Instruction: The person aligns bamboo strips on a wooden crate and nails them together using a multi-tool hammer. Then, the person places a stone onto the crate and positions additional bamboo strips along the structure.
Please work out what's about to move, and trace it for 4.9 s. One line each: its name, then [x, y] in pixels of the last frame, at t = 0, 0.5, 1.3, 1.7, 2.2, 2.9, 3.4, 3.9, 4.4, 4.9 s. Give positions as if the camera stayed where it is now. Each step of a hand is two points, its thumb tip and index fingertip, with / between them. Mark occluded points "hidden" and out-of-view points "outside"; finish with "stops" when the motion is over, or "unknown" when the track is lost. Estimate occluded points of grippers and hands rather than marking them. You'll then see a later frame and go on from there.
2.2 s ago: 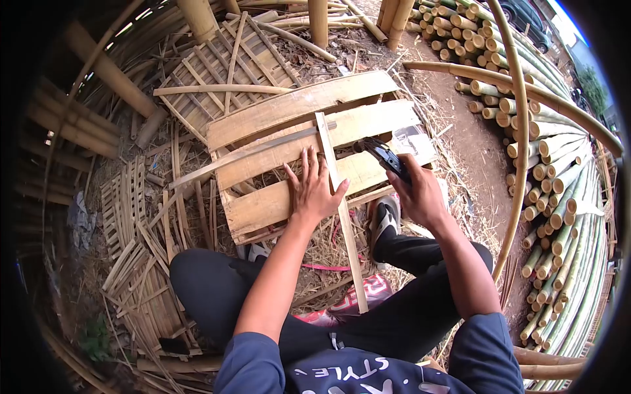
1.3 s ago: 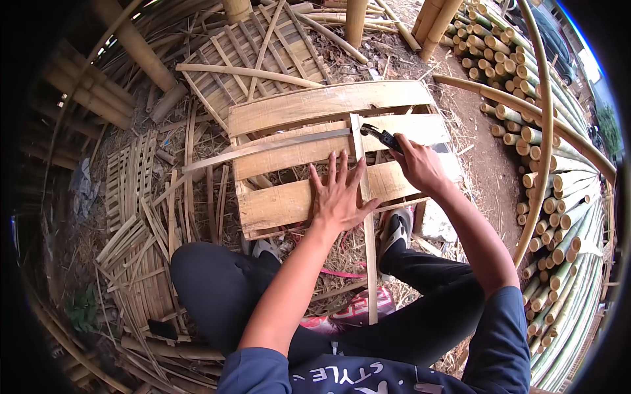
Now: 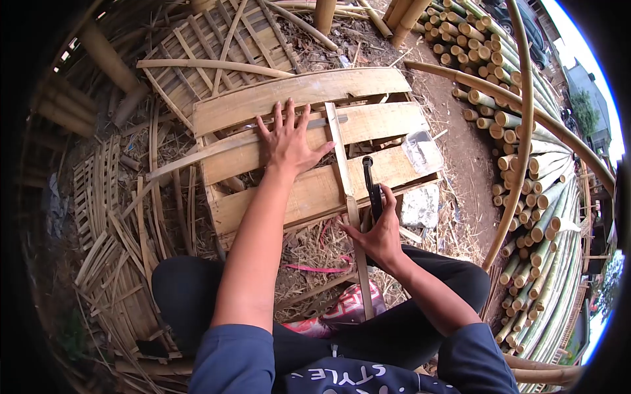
black multi-tool hammer: [373, 189] [378, 162] [379, 116] [364, 124] [367, 117] [354, 124] [385, 137] [391, 212] [384, 223] [384, 238]
pale wide bamboo strip: [353, 211] [354, 201] [355, 201] [356, 203] [356, 203] [356, 203] [358, 210] [359, 212] [362, 216] [365, 226]
greyish thin bamboo strip: [243, 140] [240, 140] [240, 139] [240, 139] [240, 139] [240, 139] [240, 139] [244, 138] [243, 140] [247, 168]
left hand: [333, 145]/[307, 103] [337, 143]/[296, 102] [364, 200]/[359, 152] [369, 220]/[352, 170] [365, 218]/[351, 171] [363, 217]/[351, 171] [368, 216]/[358, 170] [272, 138]/[268, 122] [271, 137]/[267, 129] [275, 161]/[272, 152]
right hand: [345, 227]/[384, 183] [376, 183]/[384, 161] [380, 135]/[387, 118] [369, 141]/[374, 125] [368, 138]/[375, 118] [369, 140]/[373, 128] [390, 160]/[397, 143] [378, 229]/[386, 222] [371, 240]/[376, 234] [377, 256]/[380, 247]

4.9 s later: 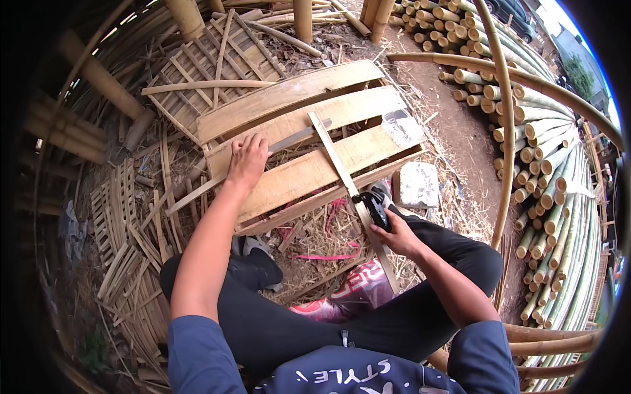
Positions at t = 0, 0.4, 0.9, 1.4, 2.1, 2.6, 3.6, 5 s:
black multi-tool hammer: [376, 210] [374, 212] [361, 203] [358, 208] [356, 207] [363, 204] [367, 89] [361, 90]
pale wide bamboo strip: [357, 201] [357, 203] [335, 191] [333, 192] [335, 194] [334, 193] [335, 194] [322, 186]
greyish thin bamboo strip: [246, 162] [246, 163] [232, 144] [235, 141] [237, 141] [236, 142] [235, 142] [271, 128]
left hand: [269, 153]/[265, 146] [268, 155]/[265, 149] [251, 137]/[249, 130] [274, 136]/[273, 116] [275, 131]/[275, 118] [274, 131]/[274, 117] [350, 246]/[325, 235] [347, 229]/[351, 233]
right hand: [370, 227]/[374, 219] [369, 228]/[372, 220] [353, 217]/[353, 211] [349, 221]/[347, 215] [349, 222]/[351, 211] [355, 216]/[360, 207] [383, 101]/[386, 96] [425, 179]/[433, 184]

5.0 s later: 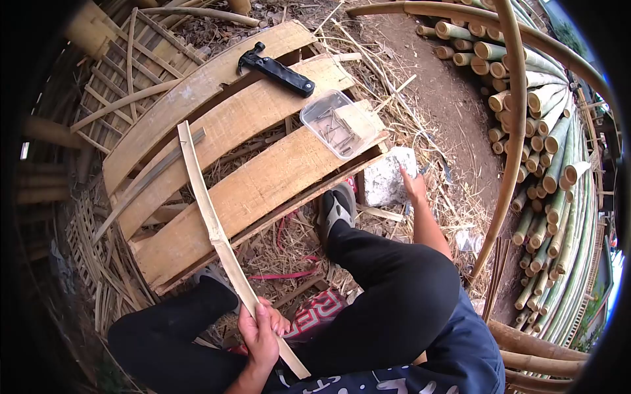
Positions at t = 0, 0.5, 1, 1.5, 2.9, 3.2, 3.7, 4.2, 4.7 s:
pale wide bamboo strip: [221, 246] [208, 250] [203, 248] [191, 251] [159, 364] [153, 348] [175, 345] [192, 341] [198, 351]
greyish thin bamboo strip: [144, 181] [138, 175] [139, 169] [128, 176] [54, 300] [66, 295] [80, 278] [86, 263] [87, 288]
grey stone block: [387, 177] [387, 177] [388, 177] [386, 177] [166, 170] [139, 195] [149, 191] [156, 204] [161, 202]
left hand: [258, 303]/[267, 305] [253, 309]/[262, 312] [249, 312]/[259, 315] [241, 314]/[252, 320] outside [203, 391]/outside [229, 392]/outside [242, 388]/[252, 390] [256, 383]/[260, 374]
right hand: [399, 169]/[411, 172] [404, 173]/[413, 173] [409, 172]/[420, 174] [401, 181]/[406, 177] [197, 161]/[201, 154] [150, 186]/[150, 182] [157, 180]/[166, 180] [166, 191]/[177, 192] [219, 393]/[209, 353]

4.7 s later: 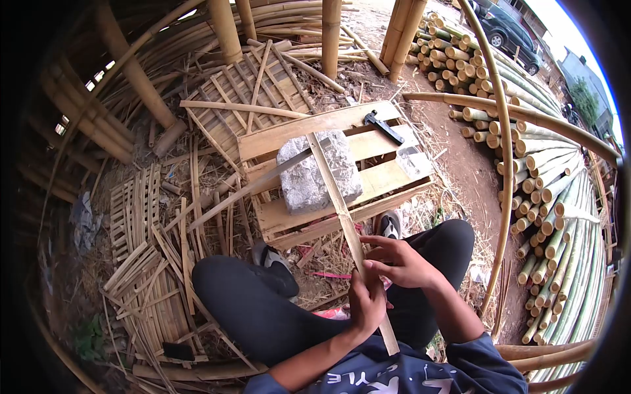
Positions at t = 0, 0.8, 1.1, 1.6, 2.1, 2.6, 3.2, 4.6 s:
black multi-tool hammer: [384, 128] [384, 128] [384, 128] [384, 128] [384, 128] [384, 128] [384, 128] [362, 152]
pale wide bamboo strip: [352, 236] [376, 245] [371, 232] [372, 221] [369, 224] [366, 225] [365, 215] [365, 215]
greyish thin bamboo strip: [257, 183] [249, 195] [260, 195] [275, 174] [271, 173] [270, 170] [269, 171] [261, 173]
left hand: [377, 273]/[376, 272] [319, 234]/[314, 217] [315, 178]/[310, 154] [330, 170]/[326, 146] [312, 167]/[319, 150] [313, 167]/[319, 152] [320, 170]/[322, 152] [321, 170]/[322, 151]
right hand: [366, 260]/[362, 235] [388, 261]/[378, 257] [386, 251]/[376, 247] [384, 246]/[377, 233] [380, 251]/[376, 230] [380, 256]/[375, 234] [399, 212]/[392, 185] [375, 164]/[371, 146]

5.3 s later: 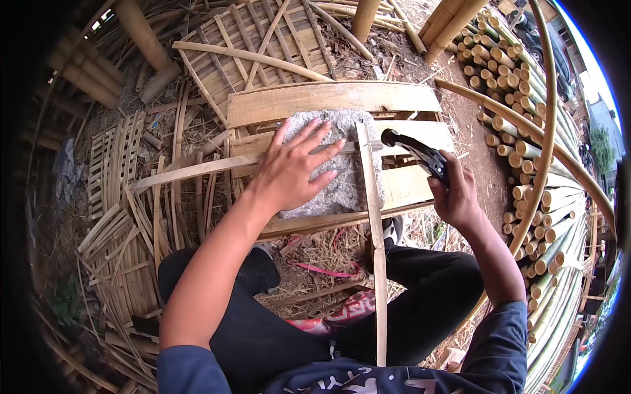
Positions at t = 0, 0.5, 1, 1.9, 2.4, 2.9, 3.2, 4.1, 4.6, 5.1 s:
black multi-tool hammer: [419, 153] [413, 156] [420, 156] [406, 167] [430, 176] [407, 176] [399, 154] [401, 159] [399, 159] [408, 152]
right hand: [422, 179]/[431, 151] [421, 178]/[428, 150] [421, 181]/[429, 156] [421, 186]/[427, 160] [424, 181]/[429, 157] [413, 180]/[416, 158] [413, 178]/[418, 155] [413, 176]/[417, 156] [415, 179]/[416, 159] [414, 174]/[419, 151]

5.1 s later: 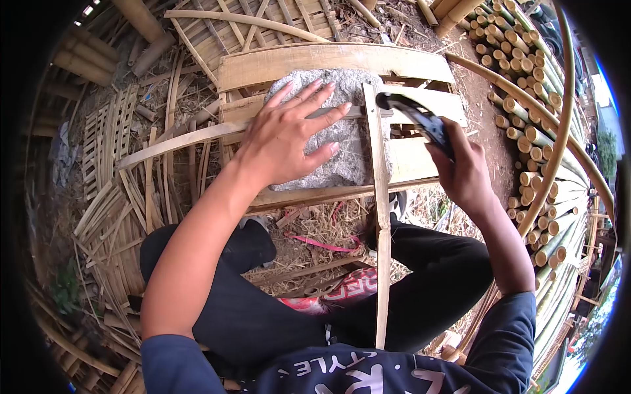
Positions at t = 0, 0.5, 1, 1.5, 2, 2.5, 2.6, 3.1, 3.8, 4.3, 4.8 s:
black multi-tool hammer: [422, 120] [459, 105] [397, 122] [455, 111] [453, 143] [456, 141] [457, 139] [452, 141] [508, 154] [513, 163] [547, 185]
pale wide bamboo strip: [383, 213] [383, 213] [383, 213] [383, 213] [383, 213] [384, 228] [383, 226] [384, 231] [390, 238] stops
right hand: [429, 145]/[435, 119] [449, 136]/[454, 122] [414, 145]/[423, 133] [455, 142]/[455, 143] [454, 165]/[450, 172] [457, 161]/[450, 165] [459, 161]/[450, 165] [453, 164]/[448, 169] [515, 164]/[497, 159] [533, 202]/[497, 186] [544, 234]/[527, 215]

